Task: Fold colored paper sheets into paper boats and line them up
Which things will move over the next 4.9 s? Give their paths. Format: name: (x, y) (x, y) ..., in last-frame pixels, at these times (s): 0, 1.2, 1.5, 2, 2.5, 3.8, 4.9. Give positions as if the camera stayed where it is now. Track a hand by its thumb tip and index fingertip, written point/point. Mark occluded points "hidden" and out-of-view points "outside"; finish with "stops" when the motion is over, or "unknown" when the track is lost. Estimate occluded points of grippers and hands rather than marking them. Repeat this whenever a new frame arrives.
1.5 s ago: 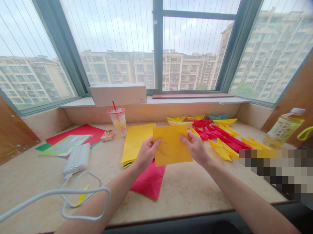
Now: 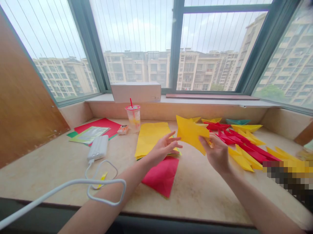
yellow origami paper: (192, 134) (185, 152) (188, 153) (188, 158) (184, 153) (173, 145) (183, 163)
left hand: (178, 143)/(176, 132) (175, 142)/(176, 140) (173, 140)/(176, 143) (181, 148)/(181, 141) (182, 145)/(181, 146) (177, 139)/(178, 139) (188, 155)/(189, 154)
right hand: (200, 139)/(198, 138) (199, 144)/(197, 141) (199, 143)/(199, 142) (194, 142)/(192, 132) (189, 150)/(187, 136) (181, 163)/(176, 143) (185, 153)/(177, 150)

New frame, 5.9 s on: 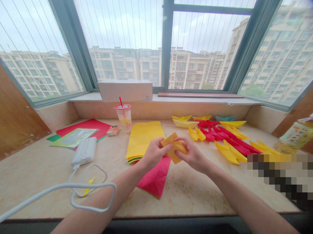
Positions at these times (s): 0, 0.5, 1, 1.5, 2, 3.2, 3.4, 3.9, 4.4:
left hand: (174, 145)/(173, 144) (174, 146)/(172, 144) (176, 146)/(181, 150) (175, 143)/(181, 146) (179, 150)/(181, 153) (175, 145)/(174, 146) (174, 144)/(173, 144) (175, 148)/(175, 146) (175, 150)/(172, 141)
right hand: (176, 152)/(175, 142) (178, 148)/(173, 144) (181, 142)/(185, 133) (179, 149)/(171, 141) (176, 148)/(177, 135) (179, 142)/(176, 141) (179, 145)/(179, 134) (183, 140)/(178, 142) (182, 144)/(177, 139)

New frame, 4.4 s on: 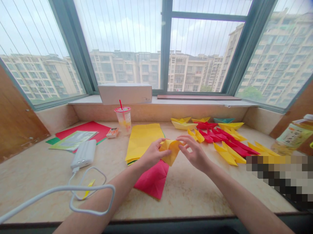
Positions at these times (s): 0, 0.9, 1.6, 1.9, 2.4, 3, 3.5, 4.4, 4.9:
yellow origami paper: (170, 151) (170, 149) (171, 150) (170, 149) (167, 144) (167, 146) (169, 148) (172, 155) (171, 158)
left hand: (174, 151)/(172, 143) (173, 151)/(171, 142) (172, 155)/(173, 155) (173, 152)/(172, 151) (169, 142)/(166, 143) (169, 143)/(166, 144) (172, 147)/(168, 145) (173, 157)/(172, 152) (174, 161)/(173, 156)
right hand: (181, 146)/(176, 141) (178, 153)/(178, 150) (176, 153)/(177, 152) (178, 151)/(175, 152) (180, 150)/(172, 153) (180, 146)/(177, 142) (182, 147)/(178, 140) (183, 157)/(179, 156) (179, 162)/(176, 162)

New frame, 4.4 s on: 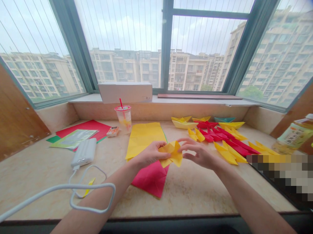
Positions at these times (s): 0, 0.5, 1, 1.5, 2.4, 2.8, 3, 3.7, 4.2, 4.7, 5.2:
yellow origami paper: (172, 153) (171, 157) (170, 152) (174, 156) (170, 150) (169, 147) (170, 147) (174, 153) (172, 150) (172, 147) (172, 153)
left hand: (174, 156)/(172, 151) (174, 159)/(174, 155) (175, 151)/(172, 147) (176, 158)/(176, 154) (170, 143)/(171, 149) (165, 140)/(169, 138) (163, 137)/(169, 138) (178, 151)/(179, 156) (172, 143)/(172, 150) (170, 143)/(172, 142) (177, 152)/(175, 148)
right hand: (183, 156)/(179, 154) (179, 161)/(177, 161) (178, 155)/(176, 141) (182, 151)/(175, 141) (175, 151)/(171, 147) (176, 150)/(170, 145) (176, 150)/(171, 148) (177, 149)/(173, 146) (179, 146)/(178, 147) (182, 146)/(175, 144) (178, 148)/(171, 142)

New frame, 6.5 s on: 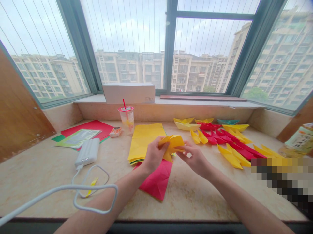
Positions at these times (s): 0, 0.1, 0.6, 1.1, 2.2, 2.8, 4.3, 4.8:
yellow origami paper: (172, 146) (171, 145) (167, 145) (166, 145) (175, 148) (175, 153) (175, 154) (178, 159)
left hand: (171, 142)/(170, 141) (171, 142)/(169, 142) (169, 140)/(169, 143) (171, 142)/(171, 142) (178, 149)/(177, 146) (174, 154)/(173, 157) (175, 157)/(175, 151) (177, 162)/(180, 157)
right hand: (178, 152)/(172, 148) (178, 155)/(170, 150) (176, 159)/(176, 138) (175, 158)/(166, 148) (175, 156)/(171, 144) (179, 155)/(176, 157) (181, 158)/(177, 157) (180, 160)/(178, 161)

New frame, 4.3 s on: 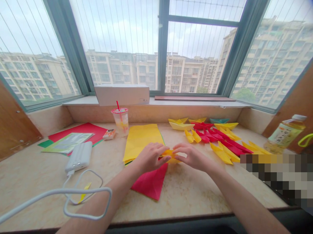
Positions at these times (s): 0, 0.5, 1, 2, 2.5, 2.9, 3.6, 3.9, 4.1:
yellow origami paper: (170, 155) (173, 159) (171, 160) (199, 152) (203, 153) (207, 153) stops
left hand: (170, 157)/(170, 152) (172, 162)/(174, 157) (170, 158)/(169, 162) (158, 144)/(160, 146) (153, 161)/(152, 164) (140, 168)/(142, 167) (142, 171)/(143, 172) (143, 174)/(144, 178) (142, 175)/(143, 180)
right hand: (175, 158)/(172, 157) (175, 160)/(173, 161) (174, 158)/(175, 163) (207, 153)/(207, 156) (207, 158)/(207, 153) (210, 162)/(207, 159) (210, 163)/(204, 157) (211, 165)/(205, 159) (197, 174)/(190, 169)

